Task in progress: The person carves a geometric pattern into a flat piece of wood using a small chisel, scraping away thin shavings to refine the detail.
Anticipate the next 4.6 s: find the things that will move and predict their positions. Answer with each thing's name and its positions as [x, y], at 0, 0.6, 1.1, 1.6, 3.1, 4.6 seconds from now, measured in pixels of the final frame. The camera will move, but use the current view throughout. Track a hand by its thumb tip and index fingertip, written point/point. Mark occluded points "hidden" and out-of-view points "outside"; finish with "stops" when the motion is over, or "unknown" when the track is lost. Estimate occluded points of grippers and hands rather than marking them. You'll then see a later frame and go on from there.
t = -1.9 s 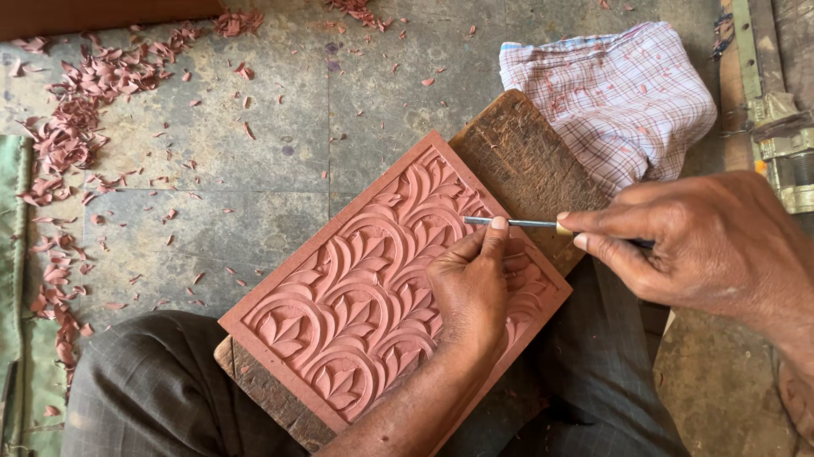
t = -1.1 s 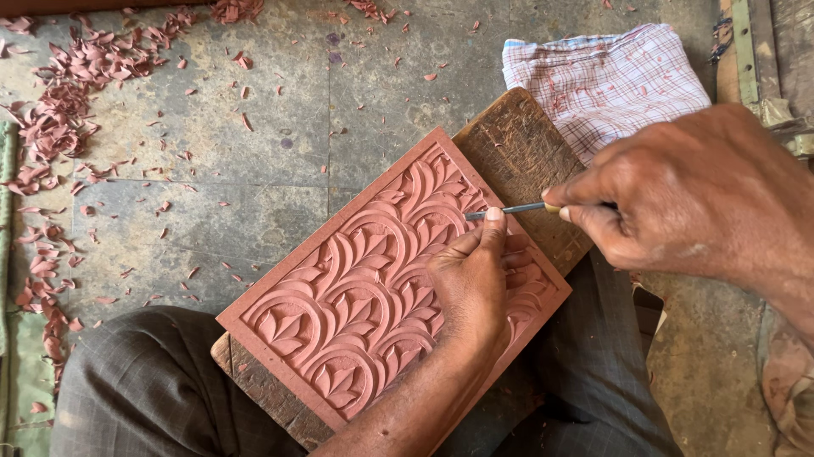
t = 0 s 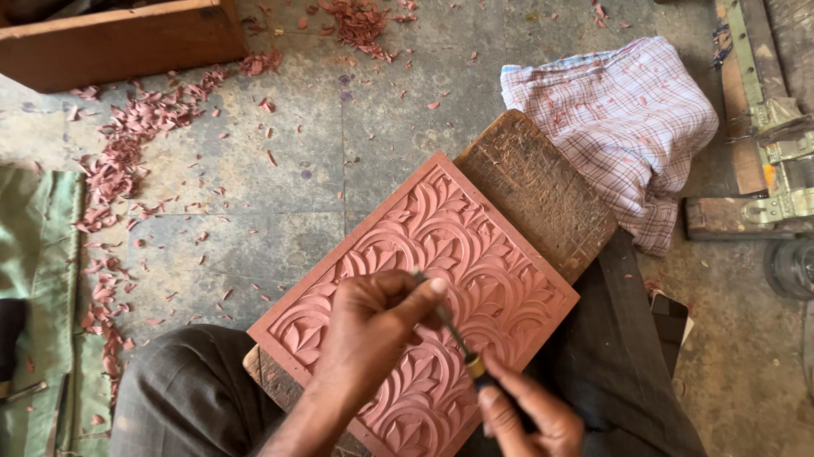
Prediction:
carved reddish wooden panel: [415, 311] [448, 310] [442, 301] [466, 302] [485, 314] [487, 317]
small black-handled chisel: [474, 367] [553, 359] [577, 342] [612, 307] [543, 329] [556, 303]
left hand: [436, 287]/[441, 309] [362, 245]/[321, 217] [352, 290]/[326, 273] [356, 323]/[332, 314] [560, 276]/[560, 293] [553, 252]/[551, 280]
right hand: [485, 394]/[486, 360] [527, 383]/[540, 373] [551, 345]/[541, 345] [586, 310]/[578, 317] [535, 374]/[555, 338] [556, 342]/[564, 307]

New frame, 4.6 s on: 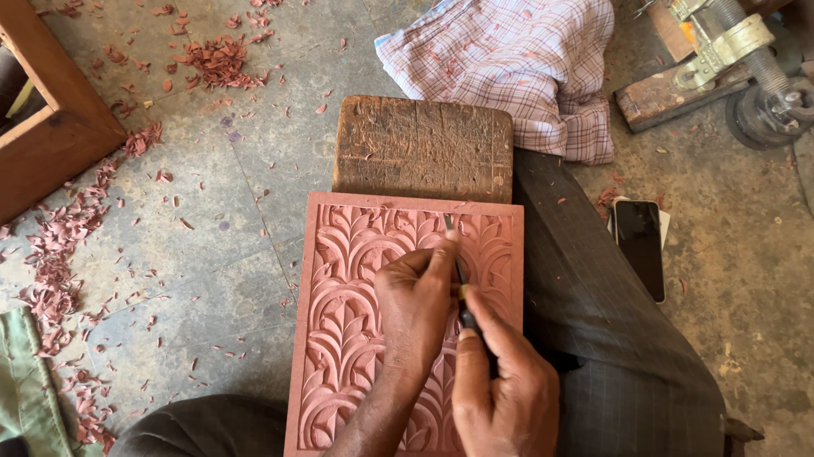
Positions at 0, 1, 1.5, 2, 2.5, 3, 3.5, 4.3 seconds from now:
carved reddish wooden panel: [407, 333] [406, 333] [408, 340] [408, 340] [381, 374] [388, 375] [387, 342] [391, 352]
small black-handled chisel: [463, 293] [463, 295] [475, 304] [428, 412] [545, 438] outside [690, 446] [692, 456]
left hand: [448, 238]/[460, 265] [450, 243]/[465, 263] [441, 246]/[463, 263] [335, 348]/[357, 366] outside outside outside outside
right hand: [475, 335]/[474, 293] [472, 334]/[474, 291] [488, 348]/[484, 301] [436, 446]/[440, 394] outside/[563, 444] outside outside/[687, 447] outside/[699, 455]

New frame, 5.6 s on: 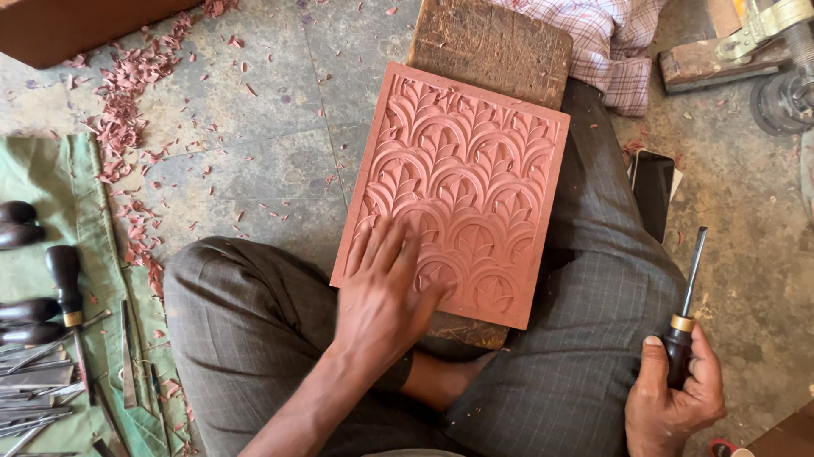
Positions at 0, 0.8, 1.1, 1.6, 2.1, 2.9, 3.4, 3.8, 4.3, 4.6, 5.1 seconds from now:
small black-handled chisel: [682, 324] [686, 331] [659, 314] [451, 208] [418, 194] [416, 192] [419, 193] [423, 194] [427, 193] [429, 187] [438, 184]
left hand: [443, 283]/[412, 237] [461, 262]/[444, 264] [393, 173]/[383, 177] [412, 138]/[395, 114] [415, 127]/[406, 120] [415, 125]/[401, 119] [415, 119]/[403, 116] [416, 120]/[401, 117] [415, 118]/[401, 119] [416, 117]/[400, 121] [419, 117]/[396, 127]
right hand: [654, 339]/[682, 326] [654, 353]/[687, 346] [635, 332]/[651, 318] [448, 235]/[463, 199] [415, 225]/[426, 190] [414, 220]/[425, 186] [416, 223]/[430, 187] [426, 221]/[434, 191] [430, 219]/[437, 190] [433, 216]/[438, 182] [445, 215]/[451, 177]

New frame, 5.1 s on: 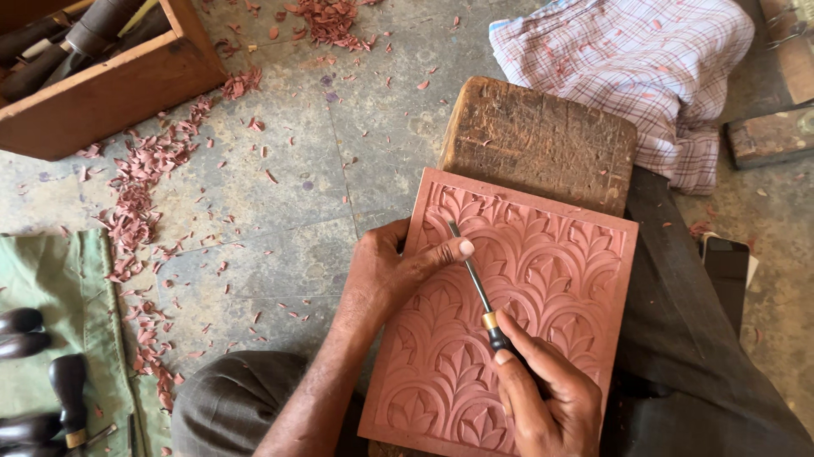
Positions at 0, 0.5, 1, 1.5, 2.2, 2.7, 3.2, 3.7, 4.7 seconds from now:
small black-handled chisel: [491, 320] [484, 325] [485, 321] [486, 303] [493, 319] [496, 311] [499, 304] [502, 309] [504, 301]
left hand: [468, 248]/[439, 245] [464, 254]/[433, 239] [463, 248]/[437, 238] [454, 236]/[433, 246] [463, 249]/[435, 240] [462, 245]/[435, 242] stops
right hand: [501, 360]/[506, 311] [494, 362]/[497, 317] [500, 356]/[498, 315] [504, 341]/[497, 297] [516, 358]/[508, 318] [519, 347]/[508, 307] [523, 339]/[510, 292] [528, 339]/[514, 301] [533, 335]/[519, 300]

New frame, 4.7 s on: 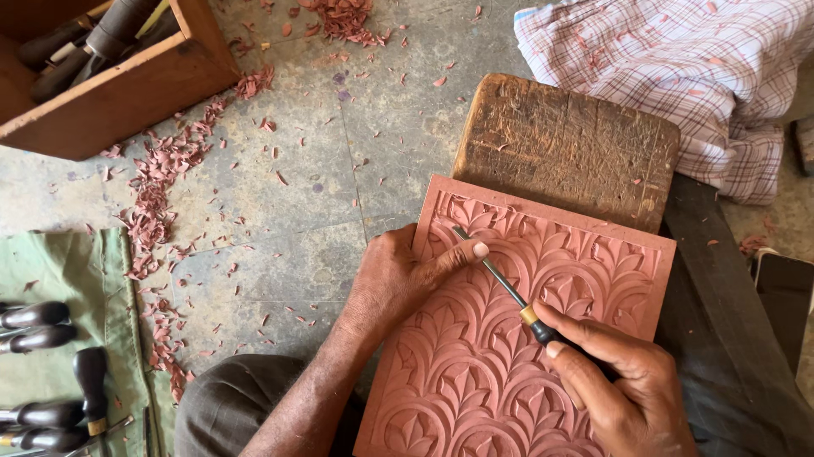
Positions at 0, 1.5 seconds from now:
right hand: [559, 355]/[546, 315] [569, 341]/[552, 299]

